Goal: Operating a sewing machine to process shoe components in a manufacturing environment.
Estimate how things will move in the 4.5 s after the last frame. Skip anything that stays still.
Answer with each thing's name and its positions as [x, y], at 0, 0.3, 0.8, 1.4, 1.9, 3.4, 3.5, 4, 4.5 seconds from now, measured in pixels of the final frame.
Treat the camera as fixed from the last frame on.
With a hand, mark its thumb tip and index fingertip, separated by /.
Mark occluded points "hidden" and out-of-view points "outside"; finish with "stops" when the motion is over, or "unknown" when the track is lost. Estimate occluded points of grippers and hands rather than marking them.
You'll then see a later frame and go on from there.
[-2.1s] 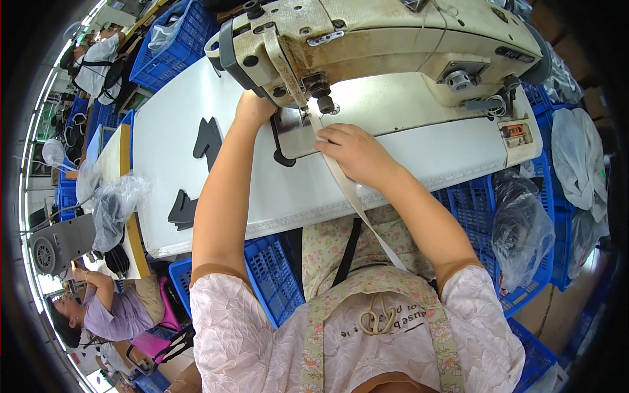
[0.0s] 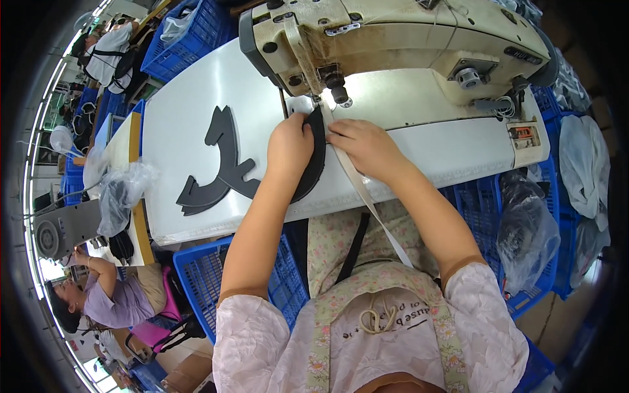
black curved shoe piece: [314, 162] [317, 165] [315, 168] [310, 162] [312, 156] [309, 131] [310, 130] [304, 139] [303, 136]
left hand: [307, 126]/[305, 118] [307, 123]/[304, 119] [307, 120]/[305, 117] [304, 109]/[299, 105] [302, 163]/[288, 174] [300, 134]/[288, 142] [297, 137]/[285, 143] [303, 128]/[292, 134] [299, 131]/[286, 140]
right hand: [343, 145]/[335, 139] [344, 147]/[335, 140] [343, 145]/[333, 139] [344, 144]/[331, 135] [345, 148]/[332, 138] [351, 163]/[338, 153] [350, 160]/[339, 151] [345, 151]/[340, 146] [348, 153]/[339, 146]

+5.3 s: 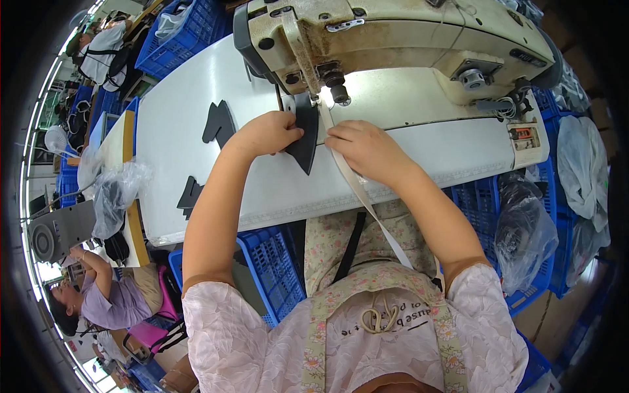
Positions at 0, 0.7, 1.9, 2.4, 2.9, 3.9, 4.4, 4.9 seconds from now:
black curved shoe piece: [307, 128] [310, 125] [232, 57] [229, 49] stops
black curved shoe piece: [222, 128] [222, 128] [222, 128] [222, 128] [218, 165] [316, 174] [316, 176] [313, 168]
left hand: [301, 131]/[288, 139] [305, 121]/[291, 126] [300, 82]/[295, 76] [246, 92]/[232, 93] [221, 120]/[208, 125] [304, 122]/[301, 118] [304, 120]/[300, 114] [299, 107]/[299, 106]

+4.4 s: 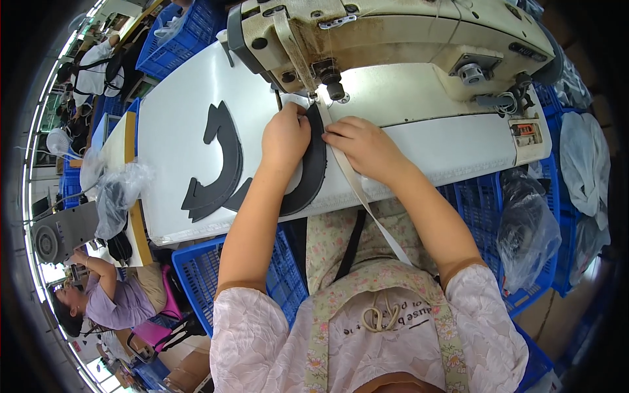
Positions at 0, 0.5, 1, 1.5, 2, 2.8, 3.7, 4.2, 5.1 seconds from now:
black curved shoe piece: [313, 175] [310, 167] [307, 157] [310, 135] [311, 145] [301, 136] [302, 127] [294, 138] [303, 133]
left hand: [303, 118]/[299, 113] [298, 105]/[298, 104] [293, 96]/[290, 99] [320, 146]/[292, 148] [289, 161]/[276, 172] [292, 144]/[284, 149] [293, 132]/[284, 133] [298, 128]/[283, 140] [305, 128]/[288, 138]

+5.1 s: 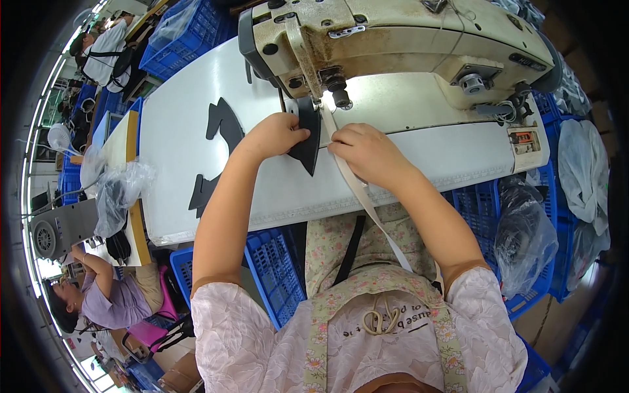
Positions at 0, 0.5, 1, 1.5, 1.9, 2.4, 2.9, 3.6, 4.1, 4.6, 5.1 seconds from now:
black curved shoe piece: [309, 138] [313, 130] [313, 120] [231, 66] [230, 62] [230, 60] [230, 60] [230, 60] [230, 60] [230, 60] hidden
black curved shoe piece: [230, 132] [230, 132] [230, 132] [230, 132] [230, 132] [239, 154] [289, 187] [318, 173] [314, 173] [312, 161] [315, 157]
left hand: [308, 133]/[291, 142] [309, 120]/[296, 122] [305, 115]/[298, 117] [300, 100]/[292, 100] [299, 85]/[295, 79] [230, 116]/[212, 118] [287, 141]/[282, 132] [310, 127]/[308, 119] [310, 122]/[307, 116] [306, 111]/[305, 106] [293, 131]/[296, 141]
right hand: [346, 156]/[338, 149] [345, 158]/[337, 150] [342, 160]/[335, 150] [341, 163]/[338, 153] [339, 161]/[337, 152] [339, 161]/[336, 149] [341, 158]/[337, 148] [343, 158]/[336, 149] [344, 154]/[334, 145] [342, 150]/[332, 138] [341, 151]/[328, 140]

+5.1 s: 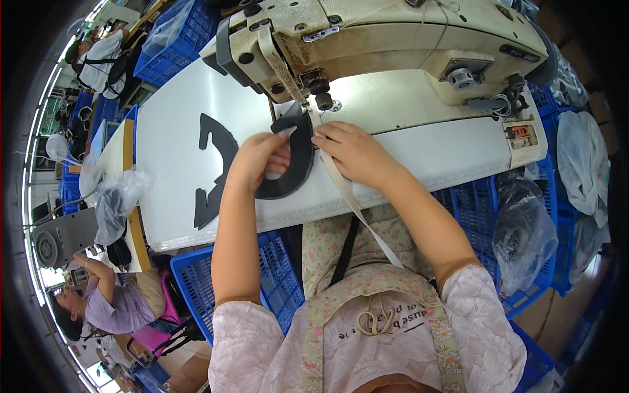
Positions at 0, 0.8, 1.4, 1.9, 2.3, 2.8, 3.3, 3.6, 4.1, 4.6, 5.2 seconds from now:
black curved shoe piece: [300, 162] [301, 149] [298, 140] [296, 135] [291, 141] [290, 142] [297, 139] [300, 137] [301, 127] [293, 113] [219, 69]
left hand: [283, 135]/[287, 144] [298, 154]/[284, 164] [287, 145]/[279, 150] [288, 135]/[277, 143] [288, 138]/[278, 145] [290, 133]/[276, 142] [295, 124]/[285, 135] [296, 130]/[286, 136] [294, 123]/[288, 125] [289, 107]/[282, 111] [284, 89]/[281, 84]
right hand: [332, 152]/[319, 142] [339, 164]/[326, 155] [332, 156]/[323, 142] [330, 158]/[324, 147] [335, 153]/[326, 147] [331, 145]/[322, 135] [333, 157]/[323, 150] [331, 151]/[323, 143] [332, 158]/[324, 150] [333, 162]/[325, 152] [329, 158]/[325, 148]

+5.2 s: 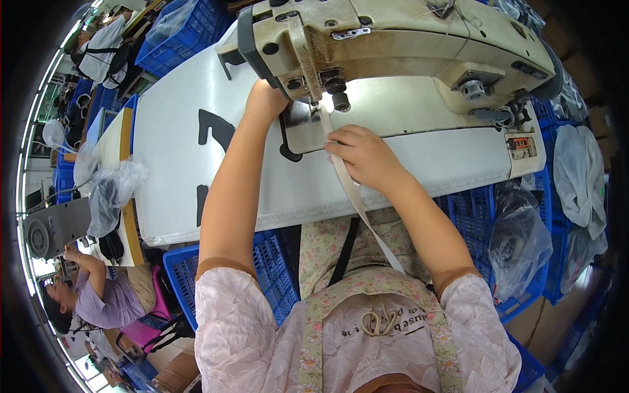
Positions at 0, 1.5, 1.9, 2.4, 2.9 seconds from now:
black curved shoe piece: [221, 132] [304, 182] [316, 176] [314, 177] [307, 167]
left hand: [294, 86]/[291, 81] [298, 140]/[298, 130] [308, 126]/[306, 118] [308, 125]/[305, 117] [305, 116]/[304, 110]

